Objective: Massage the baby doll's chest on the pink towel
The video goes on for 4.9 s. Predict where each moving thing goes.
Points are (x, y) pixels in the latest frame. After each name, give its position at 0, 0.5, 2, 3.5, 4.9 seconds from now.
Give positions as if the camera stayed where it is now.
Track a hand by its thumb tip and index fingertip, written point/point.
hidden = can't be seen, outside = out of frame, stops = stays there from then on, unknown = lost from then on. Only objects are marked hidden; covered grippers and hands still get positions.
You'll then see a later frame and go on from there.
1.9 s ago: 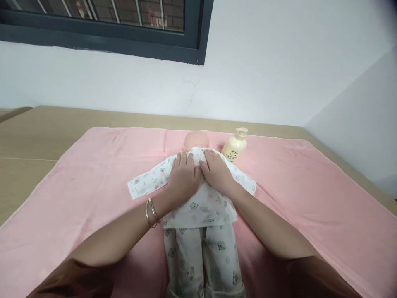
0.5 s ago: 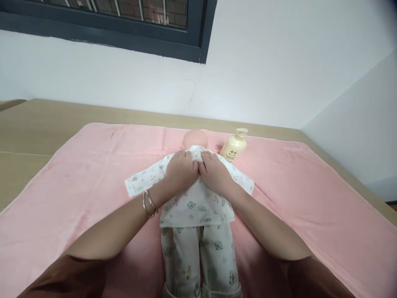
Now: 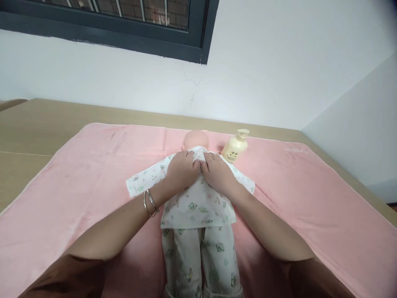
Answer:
left hand: (196, 161)/(194, 164) (196, 162)/(194, 159) stops
right hand: (202, 161)/(200, 162) (202, 158)/(202, 160) (201, 163)/(200, 153) (202, 160)/(200, 156) (201, 161)/(201, 158)

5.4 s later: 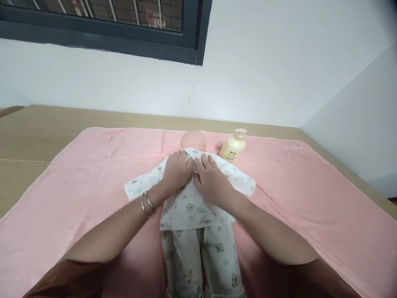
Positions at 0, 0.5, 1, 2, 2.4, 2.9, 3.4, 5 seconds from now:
left hand: (189, 160)/(189, 161) (187, 159)/(189, 153) (187, 159)/(188, 151) (183, 156)/(182, 159) (211, 123)/(221, 130) (212, 123)/(226, 126) (204, 149)/(218, 149) (195, 155)/(250, 137)
right hand: (196, 170)/(196, 157) (200, 161)/(199, 147) (198, 163)/(194, 152) (197, 184)/(193, 167) (241, 136)/(245, 120) (227, 135)/(231, 129) (223, 138)/(231, 128) (205, 234)/(249, 134)

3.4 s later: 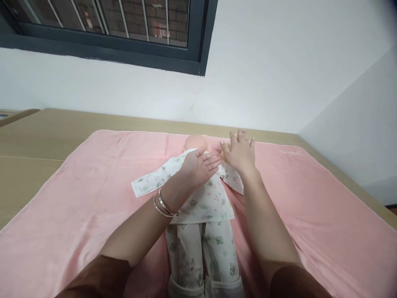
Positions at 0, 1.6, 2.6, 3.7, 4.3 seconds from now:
left hand: (206, 151)/(218, 152) (200, 150)/(241, 139) (202, 154)/(221, 132) (214, 165)/(221, 142) (190, 158)/(192, 153)
right hand: (223, 141)/(230, 133) (206, 207)/(237, 135) (198, 207)/(222, 153) (215, 179)/(215, 130) (198, 168)/(191, 159)

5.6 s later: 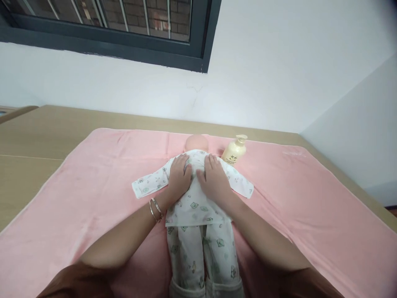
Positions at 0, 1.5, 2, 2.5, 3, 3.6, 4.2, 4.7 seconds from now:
left hand: (188, 164)/(190, 156) (193, 162)/(196, 158) (197, 167)/(196, 157) (197, 165)/(194, 156) (196, 166)/(194, 156) (198, 168)/(195, 157) (194, 164)/(192, 155) (198, 169)/(195, 159)
right hand: (199, 170)/(206, 156) (200, 169)/(202, 156) (202, 166)/(204, 157) (202, 162)/(206, 152) (202, 167)/(202, 160) (204, 160)/(205, 153) stops

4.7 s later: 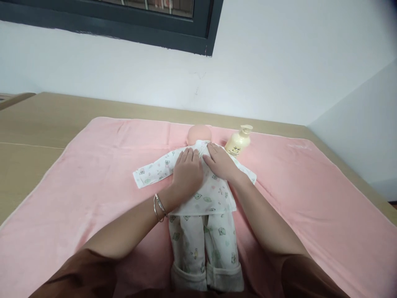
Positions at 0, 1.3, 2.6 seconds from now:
left hand: (199, 161)/(196, 150) (194, 156)/(194, 145) (191, 159)/(192, 147)

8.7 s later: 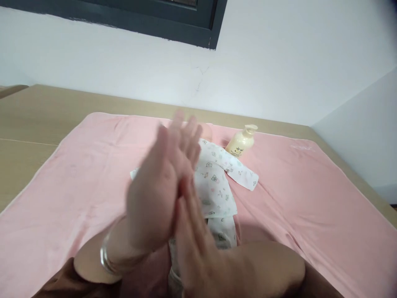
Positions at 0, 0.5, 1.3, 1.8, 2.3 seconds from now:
left hand: (164, 124)/(192, 111) (232, 190)/(243, 168) (213, 162)/(232, 154) (167, 126)/(176, 116) (189, 153)/(195, 147)
right hand: outside/(144, 212) (253, 202)/(240, 121) (203, 189)/(216, 134) (228, 212)/(190, 183) (201, 160)/(195, 149)

